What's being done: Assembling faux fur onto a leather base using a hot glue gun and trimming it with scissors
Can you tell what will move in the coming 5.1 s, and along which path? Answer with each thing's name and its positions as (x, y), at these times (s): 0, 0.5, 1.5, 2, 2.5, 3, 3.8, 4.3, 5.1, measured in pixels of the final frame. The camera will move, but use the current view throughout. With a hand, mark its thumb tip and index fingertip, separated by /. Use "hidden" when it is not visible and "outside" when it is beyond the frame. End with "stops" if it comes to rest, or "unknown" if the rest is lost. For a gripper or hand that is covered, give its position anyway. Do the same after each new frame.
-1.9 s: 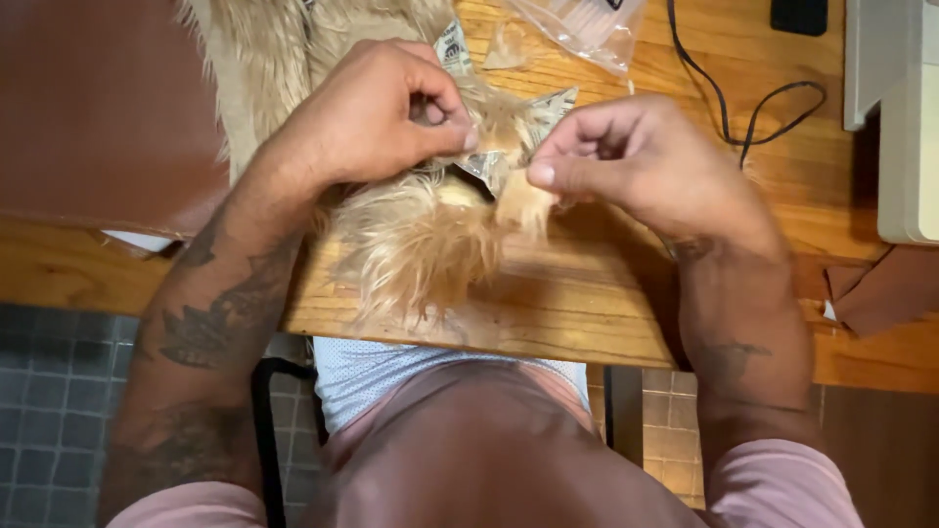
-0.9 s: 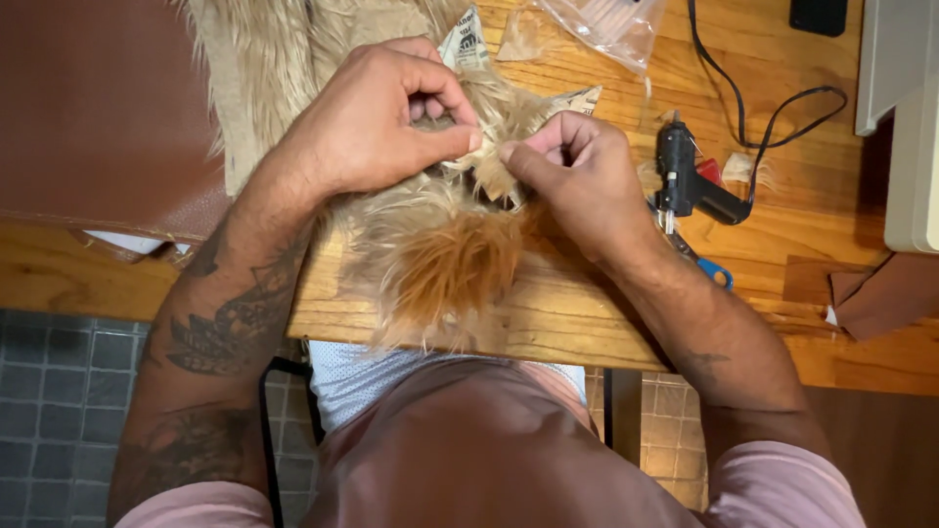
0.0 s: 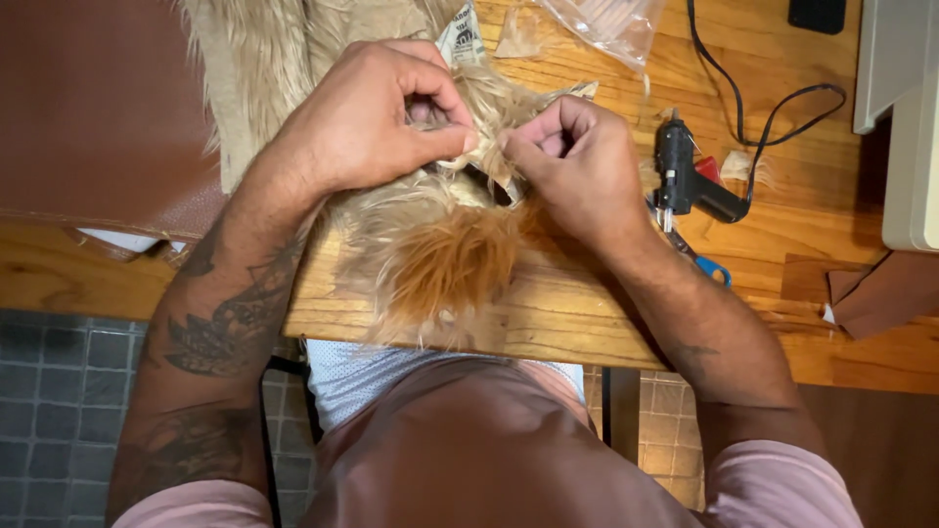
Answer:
fur-covered newspaper mask: (452, 202) (451, 203) (452, 204) (449, 206) (459, 192) (460, 239) (465, 195) stops
left hand: (473, 139)/(466, 133) (471, 141)/(499, 149) (465, 133)/(483, 149) (454, 140)/(489, 168) (467, 100)/(475, 73) (461, 238)/(482, 187) (438, 144)/(439, 121) (479, 179)/(494, 124) (494, 136)/(480, 135)
right hand: (501, 134)/(521, 150) (513, 130)/(553, 126) (502, 206)/(493, 169) (532, 198)/(505, 190) (577, 168)/(505, 156) (547, 195)/(535, 185) (593, 187)/(556, 189) (614, 142)/(579, 139) (616, 140)/(573, 143)

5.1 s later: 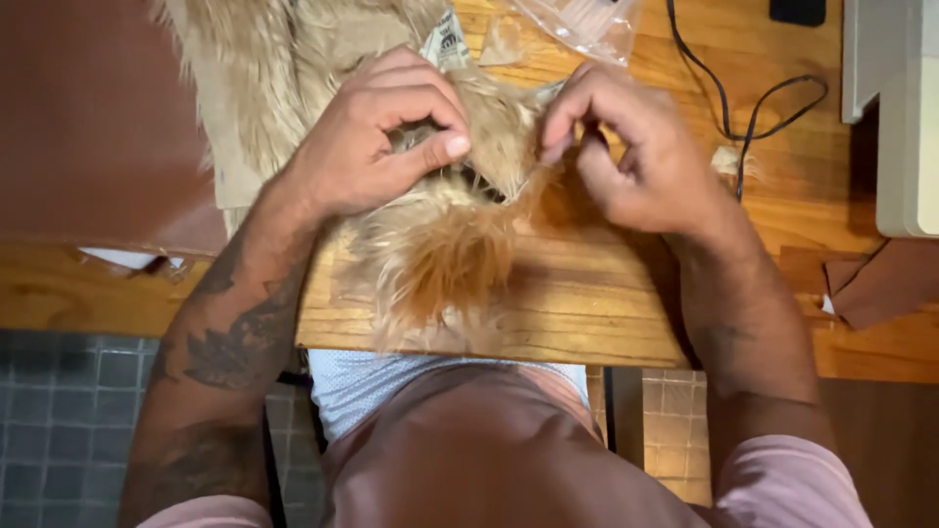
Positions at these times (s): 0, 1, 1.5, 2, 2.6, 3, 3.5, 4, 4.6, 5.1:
left hand: (476, 143)/(463, 143) (485, 212)/(491, 153) (488, 161)/(474, 150) (486, 164)/(473, 153) (468, 163)/(499, 132) (432, 79)/(451, 64) (444, 158)/(450, 114) (438, 105)/(435, 118) (405, 71)/(377, 61) (298, 309)/(329, 332)
right hand: (596, 141)/(553, 146) (555, 157)/(516, 172) (546, 195)/(498, 177) (503, 183)/(499, 162) (603, 103)/(550, 82) (540, 162)/(527, 102) (571, 124)/(523, 83) (548, 145)/(492, 111) (654, 77)/(656, 34) (715, 232)/(703, 243)

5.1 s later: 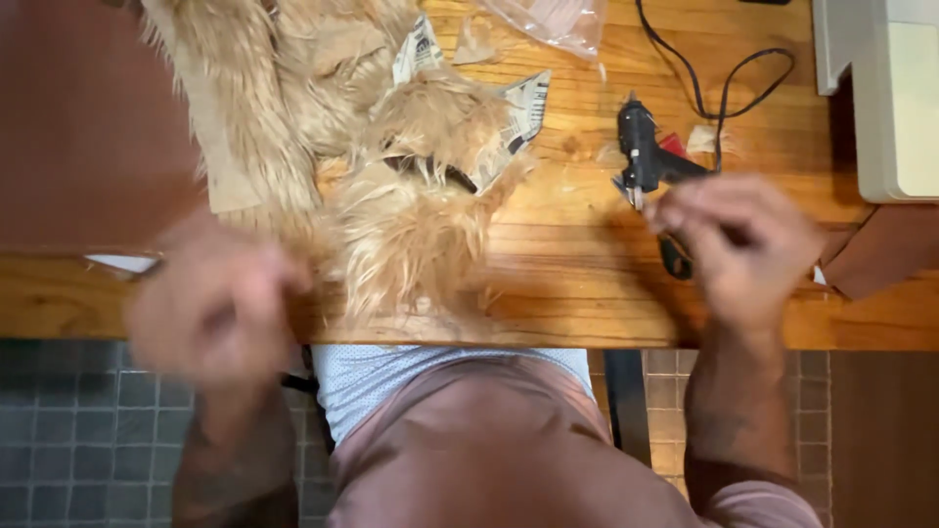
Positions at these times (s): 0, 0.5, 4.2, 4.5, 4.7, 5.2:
golden faux fur patch: hidden hidden (559, 86) (532, 69) (497, 59) (421, 22)
left hand: (269, 281)/(304, 307) (521, 355)/(531, 334) unknown
right hand: (680, 204)/(669, 214) (553, 351)/(538, 343) (558, 118)/(583, 134) (546, 79)/(562, 75) (506, 73)/(522, 52) (428, 17)/(450, 16)

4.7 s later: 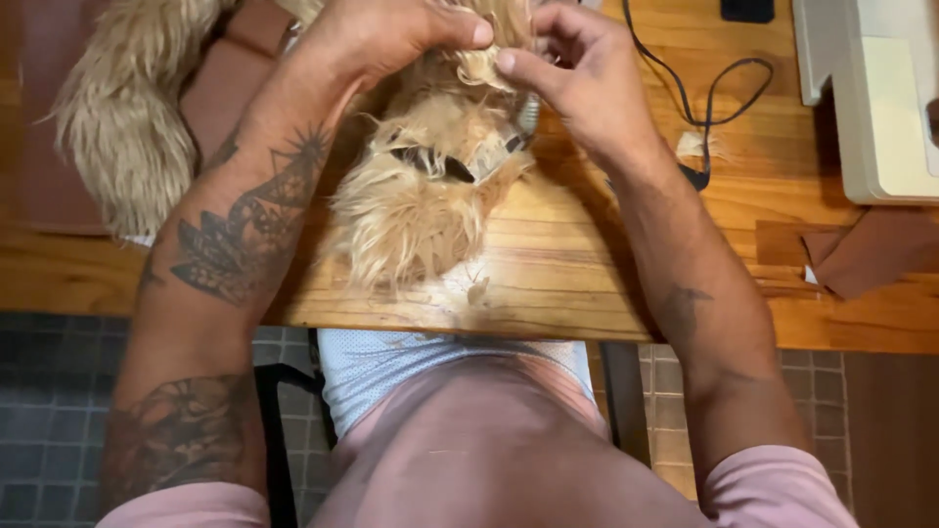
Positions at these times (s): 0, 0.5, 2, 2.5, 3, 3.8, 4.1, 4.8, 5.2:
fur-covered newspaper mask: (428, 169) (428, 169) (471, 178) (503, 188) (493, 194) (492, 200) (483, 203) (493, 193) (483, 199)
golden faux fur patch: (487, 47) (422, 22) outside (487, 17) (490, 12) (485, 13) (502, 29) (507, 9) (503, 17)
left hand: (490, 34)/(488, 34) (408, 22)/(387, 16) (462, 70)/(470, 18) (488, 100)/(483, 37) (477, 85)/(466, 35) (483, 85)/(482, 49) (462, 89)/(458, 48) (484, 104)/(478, 43) (476, 95)/(475, 45)
right hand: (494, 59)/(508, 39) (428, 17)/(447, 16) (490, 26)/(512, 9) (499, 32)/(525, 22) (503, 30)/(524, 23) (479, 89)/(505, 29) (492, 60)/(522, 46) (508, 25)/(539, 25) (514, 24)/(530, 33)

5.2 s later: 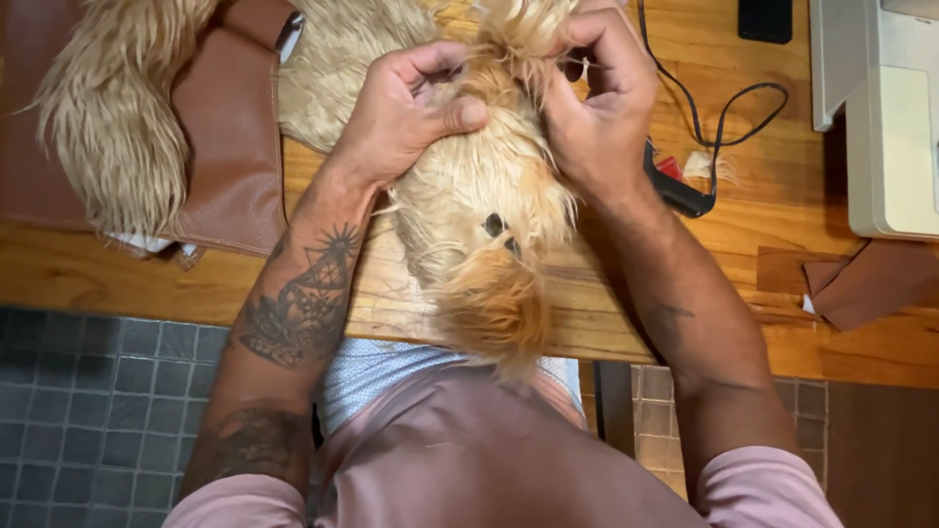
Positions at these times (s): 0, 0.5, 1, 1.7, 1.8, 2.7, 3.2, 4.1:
fur-covered newspaper mask: (484, 220) (481, 219) (480, 221) (482, 228) (482, 228) (434, 195) stops
golden faux fur patch: (516, 37) (498, 45) (485, 46) (494, 44) (494, 44) (495, 38) (495, 36) (478, 43)
left hand: (483, 113)/(484, 58) (480, 80)/(478, 48) (480, 87)/(488, 66) (492, 109)/(483, 103) (495, 114)/(489, 101) (394, 76)/(401, 55) (380, 82)/(387, 77) (378, 90)/(390, 95)
right hand: (527, 44)/(544, 55) (501, 101)/(550, 88) (499, 87)/(532, 82) (493, 109)/(531, 2) (493, 111)/(528, 18) unknown

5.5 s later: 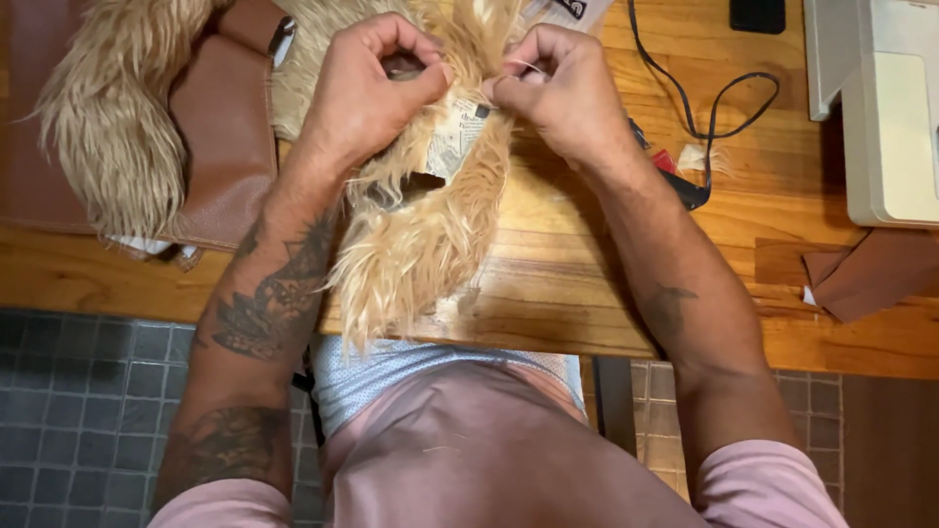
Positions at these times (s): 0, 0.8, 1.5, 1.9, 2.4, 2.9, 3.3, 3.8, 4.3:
fur-covered newspaper mask: (425, 198) (419, 214) (412, 220) (414, 235) (407, 242) (399, 228) (410, 206) stops
golden faux fur patch: (477, 44) (451, 64) (458, 57) (474, 70) (493, 90) (457, 65) (441, 53) (436, 48) (445, 47)
left hand: (445, 74)/(436, 65) (456, 109)/(457, 72) (432, 95)/(451, 73) (442, 112)/(467, 72) (458, 142)/(475, 94) (424, 107)/(442, 66) (416, 71)/(435, 34) (413, 64)/(427, 56) (413, 77)/(419, 18)
right hand: (485, 89)/(507, 81) (477, 102)/(462, 85) (462, 109)/(493, 11) (458, 96)/(462, 73) (472, 133)/outside (464, 104)/(486, 50) (458, 76)/(471, 70) (461, 78)/(479, 74) (468, 108)/(481, 103)

